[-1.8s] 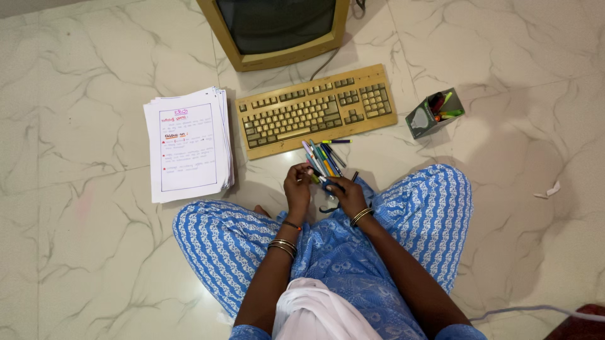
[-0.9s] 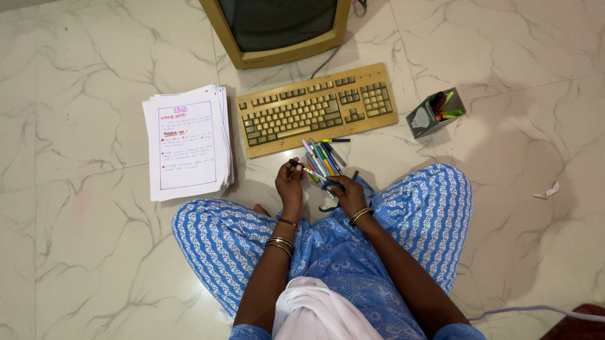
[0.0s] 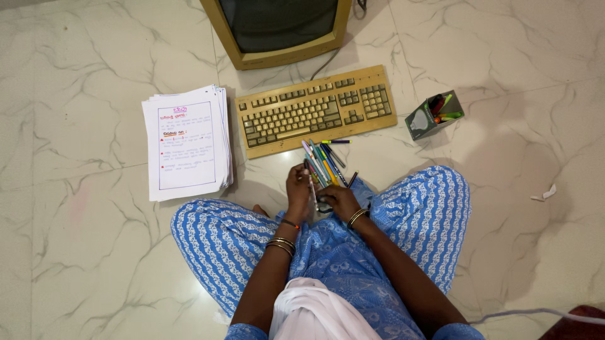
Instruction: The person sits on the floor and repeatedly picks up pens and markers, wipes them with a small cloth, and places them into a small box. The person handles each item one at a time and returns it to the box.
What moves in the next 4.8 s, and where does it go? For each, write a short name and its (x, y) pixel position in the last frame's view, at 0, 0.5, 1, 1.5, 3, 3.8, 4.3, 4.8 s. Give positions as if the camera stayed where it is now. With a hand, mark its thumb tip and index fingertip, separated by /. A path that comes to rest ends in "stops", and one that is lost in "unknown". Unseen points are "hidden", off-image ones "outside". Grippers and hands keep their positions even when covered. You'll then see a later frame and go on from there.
white pen with black cap: (311, 186) (329, 180) (406, 140) (460, 104) (444, 102) stops
small dark blue cloth: (325, 198) (342, 182) (434, 152) (484, 111) (340, 158) (337, 181) (332, 187) (329, 186)
left hand: (308, 169)/(307, 165) (330, 183)/(328, 178) (326, 181)/(327, 179) (325, 180)/(326, 178) (324, 179)/(326, 178) (322, 176)/(321, 174) (316, 172)/(317, 175) (315, 172)/(318, 166)
right hand: (324, 198)/(319, 193) (335, 182)/(334, 177) (435, 138)/(438, 137) (481, 103)/(488, 98) (337, 159)/(336, 151) (334, 184)/(335, 177) (333, 183)/(330, 180) (330, 184)/(327, 183)

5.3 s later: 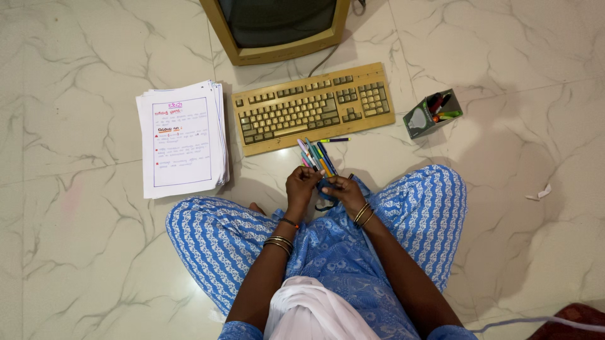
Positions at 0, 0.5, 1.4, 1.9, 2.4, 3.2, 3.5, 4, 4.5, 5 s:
small dark blue cloth: (327, 187) (334, 179) (330, 187) (340, 181) (339, 179) (329, 184) stops
left hand: (322, 172)/(315, 174) (314, 168)/(314, 161) (314, 170)/(311, 166) (313, 168)/(308, 166) (320, 170)/(316, 166) (323, 168)/(320, 163) (312, 164)/(308, 162) (317, 168)/(318, 166) (313, 168)/(319, 163) (320, 171)/(313, 173)
right hand: (325, 189)/(324, 183) (338, 178)/(334, 174) (327, 188)/(326, 182) (340, 177)/(338, 174) (340, 175)/(336, 168) (329, 180)/(324, 178) (327, 181)/(323, 180) (325, 186)/(321, 183) stops

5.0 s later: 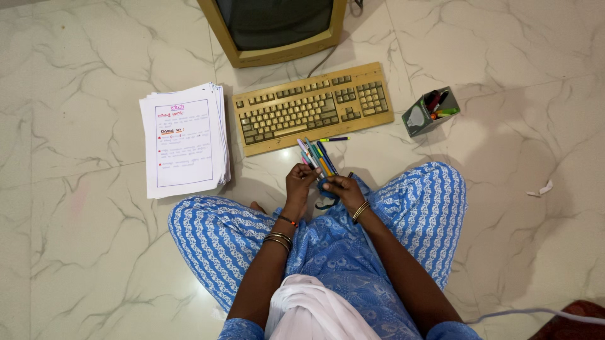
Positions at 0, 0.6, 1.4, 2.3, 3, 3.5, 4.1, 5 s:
left hand: (319, 170)/(312, 172) (316, 167)/(313, 163) (313, 165)/(315, 160) (316, 166)/(320, 159) (314, 166)/(306, 171) (311, 165)/(316, 160) (316, 166)/(318, 155) (313, 166)/(317, 164)

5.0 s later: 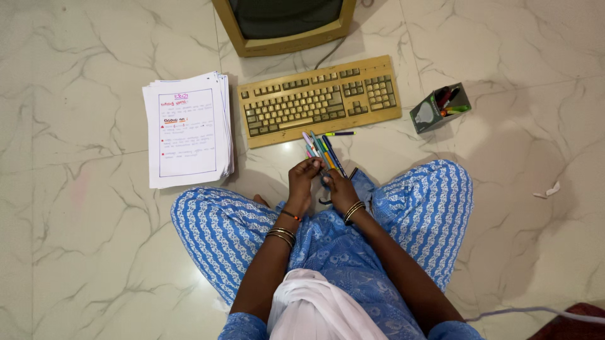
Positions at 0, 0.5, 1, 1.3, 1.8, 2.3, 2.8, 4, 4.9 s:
small dark blue cloth: (329, 180) (326, 218) (328, 200) (331, 194) (327, 189) (331, 190) (335, 188) stops
grey pen barrel: (322, 171) (319, 208) (323, 180) (325, 176) (318, 177) (324, 180) (327, 178) hidden hidden
dark pen grip section: hidden (283, 147) (307, 157) (310, 159) (311, 163) (307, 162) hidden (306, 176) (306, 176)
left hand: (318, 161)/(322, 160) (273, 147)/(277, 144) (300, 154)/(306, 152) (304, 156)/(310, 153) (306, 159)/(315, 156) (299, 159)/(309, 156) (308, 172)/(301, 167) (265, 137)/(271, 142) (297, 163)/(294, 165)
right hand: (324, 177)/(326, 173) (324, 206)/(322, 213) (329, 189)/(326, 196) (329, 178)/(322, 184) (316, 187)/(325, 191) (321, 190)/(323, 189) (325, 185)/(325, 186) (328, 178)/(329, 182) (330, 180)/(330, 183)

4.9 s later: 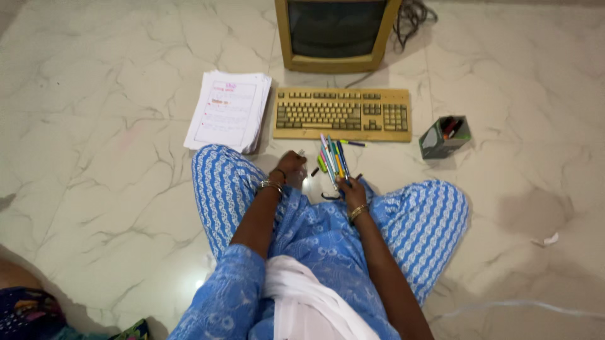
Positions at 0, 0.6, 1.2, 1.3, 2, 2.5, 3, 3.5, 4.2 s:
small dark blue cloth: (345, 186) (346, 191) (348, 197) (344, 188) (349, 172) (355, 170) (363, 156) stops
grey pen barrel: hidden (337, 150) (319, 158) (317, 161) (330, 166) (333, 166) (336, 160) (347, 158) (342, 156)
thin pen refill: hidden hidden hidden hidden (326, 157) (335, 154) (344, 151) (352, 148) (343, 146)
left hand: (308, 159)/(305, 160) (348, 145)/(356, 141) (323, 145)/(326, 147) (319, 150)/(323, 155) (316, 144)/(339, 145) (334, 153)/(346, 146) (340, 152)/(352, 149) (349, 160)/(356, 156) (344, 156)/(348, 157)
right hand: (338, 179)/(338, 182) (347, 176)/(344, 178) (345, 197)/(347, 187) (344, 194)/(348, 184) (358, 169)/(360, 165) (372, 165)/(374, 160) (343, 169)/(341, 169) (346, 173)/(343, 173) (363, 160)/(362, 149)

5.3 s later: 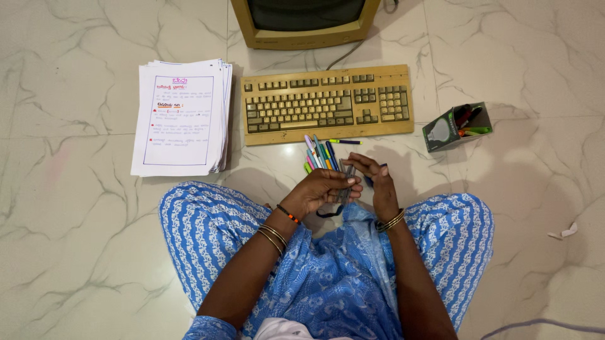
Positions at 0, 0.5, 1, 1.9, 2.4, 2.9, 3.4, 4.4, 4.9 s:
grey pen barrel: (347, 182) (344, 186) (338, 185) (343, 173) (333, 171) (332, 171) (336, 173) (344, 175) (334, 184)
dark pen grip section: hidden hidden (350, 175) (356, 168) (356, 165) (356, 164) (382, 157) (383, 160) (357, 165)
left hand: (351, 180)/(356, 182) (351, 180)/(355, 182) (349, 179)/(352, 182) (341, 174)/(345, 175) (328, 152)/(345, 164) (325, 149)/(344, 162) (332, 168)/(339, 163) (348, 179)/(345, 170) (346, 192)/(340, 187)
right hand: (386, 164)/(352, 154) (360, 170)/(344, 169) (357, 171)/(349, 169) (367, 162)/(364, 157) (365, 162)/(365, 157) (364, 161)/(364, 157) (393, 154)/(396, 152) (397, 160)/(398, 160) (373, 157)/(370, 156)

